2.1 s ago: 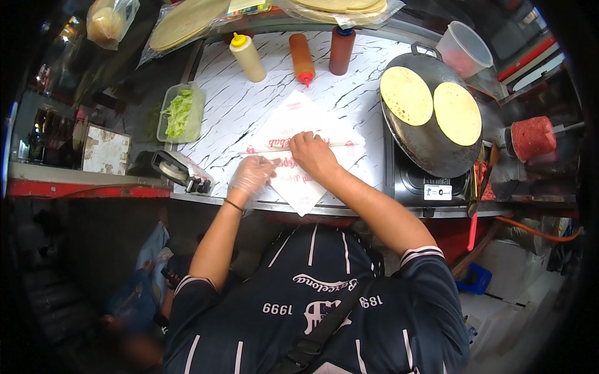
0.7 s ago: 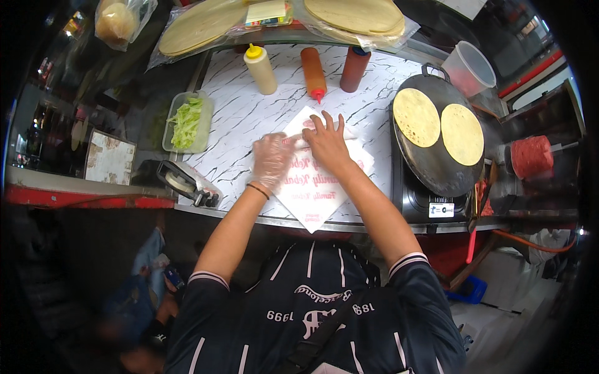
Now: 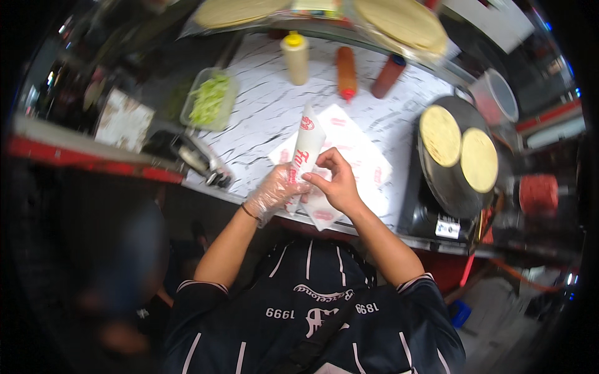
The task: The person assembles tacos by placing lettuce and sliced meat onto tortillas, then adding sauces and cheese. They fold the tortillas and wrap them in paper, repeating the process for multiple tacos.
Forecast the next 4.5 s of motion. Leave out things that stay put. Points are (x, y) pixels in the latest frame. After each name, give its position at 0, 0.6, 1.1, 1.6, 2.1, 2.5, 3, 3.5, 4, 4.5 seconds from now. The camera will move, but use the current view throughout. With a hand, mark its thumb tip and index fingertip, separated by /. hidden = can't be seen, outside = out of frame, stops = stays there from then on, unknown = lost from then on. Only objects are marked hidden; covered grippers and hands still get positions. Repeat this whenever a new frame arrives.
kebab roll wrapped in printed paper: (303, 157) (174, 210) (207, 168) (261, 173) (326, 176) (321, 169) (315, 162) (307, 162) stops
left hand: (308, 188)/(308, 179) (212, 224)/(207, 215) (236, 187)/(232, 183) (256, 170)/(278, 183) (310, 181)/(316, 159) (298, 193)/(299, 194) (299, 186)/(297, 195) (304, 194)/(297, 187) (333, 207)/(323, 180) (332, 210)/(321, 179)
right hand: (303, 176)/(314, 164) (216, 176)/(219, 182) (234, 185)/(246, 185) (273, 177)/(277, 160) (326, 175)/(322, 156) (328, 197)/(333, 195) (318, 189)/(322, 192) (305, 177)/(309, 158) (241, 183)/(242, 167) (227, 186)/(227, 186)

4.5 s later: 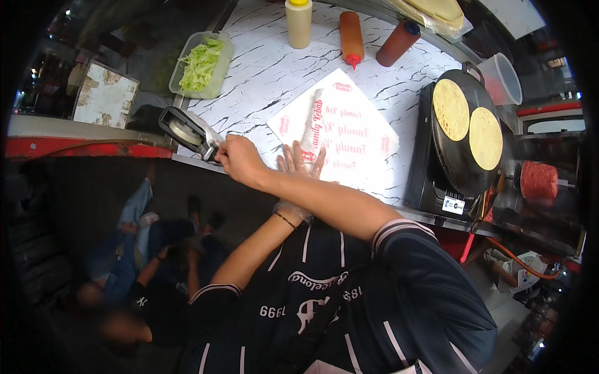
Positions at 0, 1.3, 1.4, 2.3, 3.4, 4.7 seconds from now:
kebab roll wrapped in printed paper: (314, 126) (319, 110) (307, 103) (230, 93) stops
gold metal tongs: (484, 204) (484, 204) (484, 204) (485, 198) (502, 166) (499, 168)
left hand: (334, 181)/(323, 148) (314, 135)/(322, 110) (298, 123)/(310, 101) (329, 139)/(324, 111) (327, 137)/(324, 109) unknown
right hand: (222, 158)/(221, 158) (341, 169)/(352, 152) (374, 187)/(389, 167) (486, 218)/(495, 208) (505, 193)/(509, 179) (499, 206)/(500, 190)

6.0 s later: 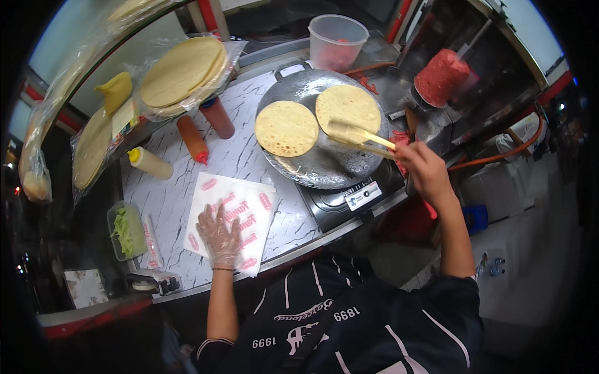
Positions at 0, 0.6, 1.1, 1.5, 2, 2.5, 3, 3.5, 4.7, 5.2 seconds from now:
gold metal tongs: (365, 138) (344, 101) (391, 134) (386, 111) (389, 130) (394, 105) (448, 124) (439, 113) (455, 118) (455, 123)
smaller tortilla: (286, 128) (285, 112) (288, 126) stops
left hand: (236, 222)/(219, 205) (239, 220)/(222, 204) (234, 222)/(220, 206) (232, 222)/(215, 208) (227, 226)/(211, 210) (223, 228)/(209, 212) (222, 219)/(208, 206) (223, 216)/(208, 203) (218, 216)/(206, 203) (218, 216)/(204, 202)
right hand: (405, 162)/(397, 144) (363, 130)/(363, 112) (410, 166)/(410, 149) (397, 137)/(397, 123) (412, 152)/(409, 138) (412, 129)/(411, 115) (453, 147)/(456, 138) (445, 135)/(448, 125) (456, 137)/(460, 128) (457, 145)/(460, 136)

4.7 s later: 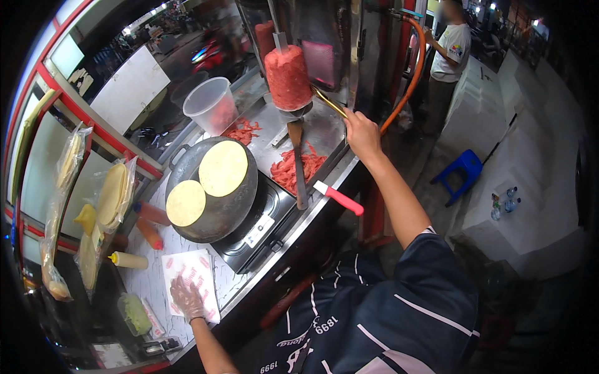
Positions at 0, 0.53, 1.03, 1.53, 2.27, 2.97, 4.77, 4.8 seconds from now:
gold metal tongs: (331, 103) (330, 108) (332, 102) (333, 105) (337, 106) (340, 108) (267, 153) (273, 156)

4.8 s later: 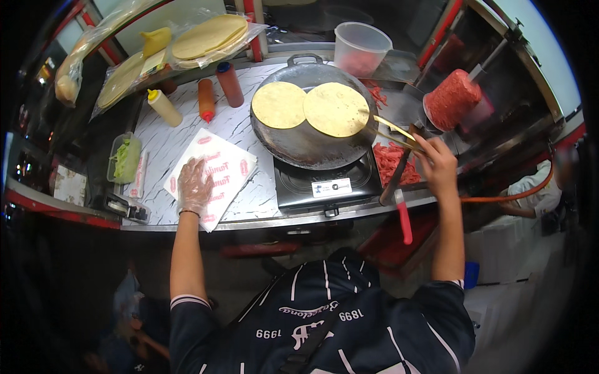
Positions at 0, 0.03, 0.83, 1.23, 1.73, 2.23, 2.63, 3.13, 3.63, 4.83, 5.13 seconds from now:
gold metal tongs: (395, 132) (398, 140) (365, 124) (378, 132) (366, 126) (303, 121) (321, 95) (372, 127) (361, 119) (393, 104) (380, 104)
left hand: (209, 177)/(200, 160) (209, 177)/(201, 160) (210, 174)/(201, 156) (210, 174)/(201, 157) (211, 174)/(201, 157) (213, 176)/(203, 158) (215, 177)/(206, 158) (213, 176)/(205, 159) (212, 176)/(203, 159) (198, 176)/(194, 159) (194, 172)/(190, 158)
right hand: (417, 152)/(414, 135) (418, 154)/(414, 137) (386, 136)/(386, 125) (400, 144)/(401, 136) (386, 142)/(386, 129) (347, 132)/(330, 117) (346, 115)/(345, 98) (378, 156)/(385, 143) (373, 142)/(379, 132) (393, 119)/(396, 120) (385, 116)/(385, 114)

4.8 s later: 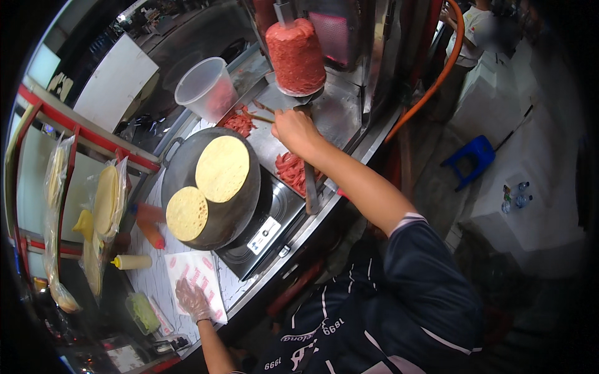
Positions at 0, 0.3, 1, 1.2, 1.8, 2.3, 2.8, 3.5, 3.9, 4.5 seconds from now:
gold metal tongs: (263, 113) (252, 126) (260, 165) (260, 164) (258, 166) (312, 118) (310, 104) (350, 97) (348, 90) (311, 117)
right hand: (274, 125)/(279, 121) (264, 131)/(265, 128) (288, 169)/(279, 154) (291, 165)/(278, 150) (290, 166)/(277, 154) (338, 140)/(336, 120) (333, 125)/(331, 108) (367, 117)/(366, 103) (365, 111)/(365, 97) (341, 140)/(341, 118)

